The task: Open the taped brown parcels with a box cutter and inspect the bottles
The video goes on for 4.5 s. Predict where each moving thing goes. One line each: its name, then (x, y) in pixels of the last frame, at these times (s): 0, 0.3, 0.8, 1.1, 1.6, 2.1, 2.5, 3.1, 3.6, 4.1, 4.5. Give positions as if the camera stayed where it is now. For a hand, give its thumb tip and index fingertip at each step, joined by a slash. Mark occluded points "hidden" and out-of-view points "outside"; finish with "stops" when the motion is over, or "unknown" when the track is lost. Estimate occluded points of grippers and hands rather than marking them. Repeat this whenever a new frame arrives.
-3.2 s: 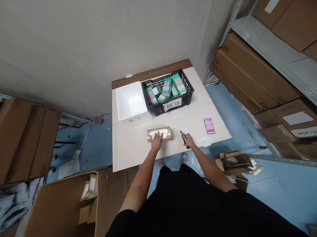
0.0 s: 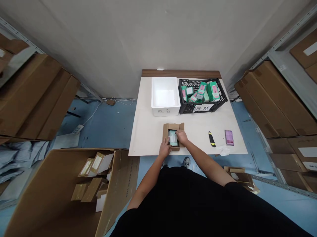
brown taped parcel: (173, 137) (171, 135) (161, 133) (161, 133) (161, 133) (160, 132) (157, 130) (164, 129) stops
green product box: (173, 138) (171, 135) (160, 134) (160, 133) (161, 131) (161, 128) (167, 124) (186, 133) (192, 126) (194, 126) (190, 124)
left hand: (171, 151)/(172, 148) (170, 147)/(171, 148) (160, 145)/(162, 146) (161, 146)/(162, 146) (162, 146)/(163, 146) (160, 144)/(162, 143) (159, 141)/(159, 135) (183, 142)/(183, 136) (189, 129)/(186, 122) (193, 124)/(190, 123) (187, 118)/(185, 115)
right hand: (178, 136)/(176, 135) (176, 133)/(172, 127) (167, 130)/(164, 126) (165, 135)/(165, 131) (161, 138)/(164, 127) (161, 134)/(167, 122) (169, 131)/(175, 118) (184, 134)/(185, 133) (193, 128)/(192, 124) (194, 129)/(193, 124) (191, 127)/(192, 122)

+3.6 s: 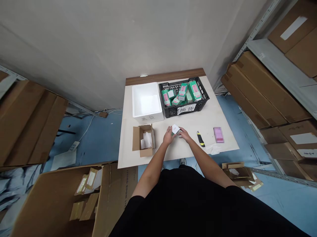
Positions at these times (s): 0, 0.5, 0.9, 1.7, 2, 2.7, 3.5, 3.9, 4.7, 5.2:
white bottle with silver cap: hidden hidden hidden (174, 127) (173, 127) (181, 112) (184, 108) (184, 112) (179, 117) (172, 122)
left hand: (175, 134)/(172, 126) (178, 128)/(176, 126) (172, 123)/(170, 120) (174, 132)/(177, 124) (174, 134)/(174, 124) (178, 119)/(168, 106) (188, 104)/(171, 84) (190, 107)/(172, 88) (183, 114)/(177, 100) (174, 122)/(171, 112)
right hand: (179, 132)/(177, 127) (179, 132)/(179, 128) (176, 131)/(178, 126) (177, 128)/(176, 125) (173, 131)/(175, 126) (177, 105)/(184, 101) (182, 123)/(190, 98) (183, 127)/(192, 103) (182, 126)/(186, 110) (178, 127)/(178, 130)

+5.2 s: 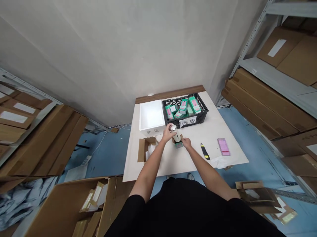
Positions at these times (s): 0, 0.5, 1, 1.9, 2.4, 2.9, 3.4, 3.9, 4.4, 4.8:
brown taped parcel: (149, 149) (149, 149) (149, 149) (149, 149) (149, 149) (149, 149) (148, 155) (157, 151) (192, 138) (286, 173)
green product box: (178, 142) (177, 141) (178, 142) (179, 137) (175, 114) (172, 111) stops
left hand: (176, 133)/(173, 124) (174, 137)/(172, 134) (176, 143)/(177, 137) (177, 139)/(175, 135) (173, 117)/(170, 114) (157, 112)/(153, 108) (147, 147)/(147, 141) (155, 165)/(156, 164) (186, 153)/(187, 152) (262, 181)/(263, 180)
right hand: (181, 139)/(181, 141) (180, 139)/(181, 142) (181, 143)/(181, 139) (179, 140)/(181, 136) (178, 116)/(178, 112) (174, 108)/(173, 102) (149, 142)/(146, 136) (163, 165)/(162, 163) (196, 155)/(194, 154) (277, 197)/(276, 191)

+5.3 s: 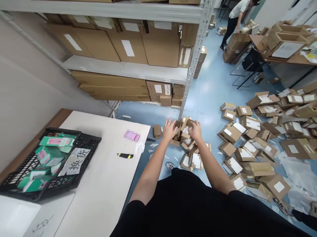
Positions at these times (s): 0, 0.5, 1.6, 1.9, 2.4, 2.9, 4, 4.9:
brown taped parcel: outside outside outside outside outside outside outside (92, 219)
left hand: (176, 127)/(175, 121) (126, 151)/(120, 144) outside outside outside outside outside (106, 219)/(93, 224)
right hand: (188, 128)/(189, 122) (135, 143)/(130, 135) outside outside outside outside outside (101, 206)/(94, 203)

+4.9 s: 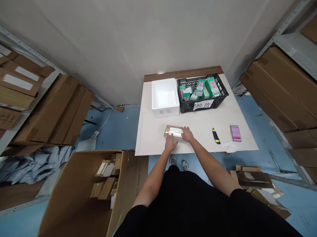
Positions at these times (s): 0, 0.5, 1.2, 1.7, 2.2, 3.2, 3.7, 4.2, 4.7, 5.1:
black and yellow box cutter: (216, 136) (216, 136) (213, 134) (188, 123) (182, 126) (200, 130) (196, 124) (202, 135) (203, 137) (205, 134)
brown taped parcel: (175, 132) (182, 129) (179, 130) (182, 129) (181, 129) (183, 130) (184, 130) stops
left hand: (177, 142)/(172, 134) (180, 137)/(179, 126) (178, 136)/(173, 123) (180, 136)/(175, 124) (183, 137)/(177, 124) (185, 137)/(177, 126) (189, 137)/(186, 129) (191, 136)/(190, 129) (191, 136)/(190, 129) (188, 131)/(187, 125)
right hand: (183, 135)/(182, 128) (187, 136)/(189, 129) (211, 139)/(214, 132) (190, 127)/(188, 119) (183, 128)/(179, 122) (198, 133)/(201, 126) (193, 129)/(196, 121) (203, 135)/(201, 130) (204, 138)/(201, 133) (202, 135)/(206, 130)

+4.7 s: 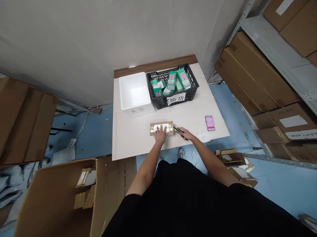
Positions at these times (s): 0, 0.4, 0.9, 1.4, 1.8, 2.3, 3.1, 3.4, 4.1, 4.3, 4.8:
black and yellow box cutter: (179, 132) (181, 129) (168, 117) (174, 126) (180, 119) (179, 129) (177, 124) (173, 122) (159, 131) (159, 129) (144, 133)
brown taped parcel: (161, 128) (162, 128) (161, 128) (161, 127) (164, 130) (162, 129) (164, 129) (162, 128) (147, 130) (148, 129) (139, 133)
left hand: (168, 133)/(167, 126) (164, 129)/(163, 122) (158, 135)/(156, 132) (159, 137)/(165, 125) (171, 134)/(164, 126) (170, 134)/(163, 126) (164, 136)/(158, 127) (165, 140)/(157, 129) (146, 139)/(142, 132) (147, 139)/(147, 132) (138, 142)/(136, 126)
right hand: (180, 133)/(177, 128) (177, 130)/(182, 125) (165, 120)/(171, 115) (168, 131)/(175, 123) (177, 122)/(179, 117) (178, 130)/(177, 125) (170, 127)/(178, 122) (169, 123)/(171, 124) (155, 129)/(158, 131) (154, 129)/(157, 131) (142, 135)/(145, 136)

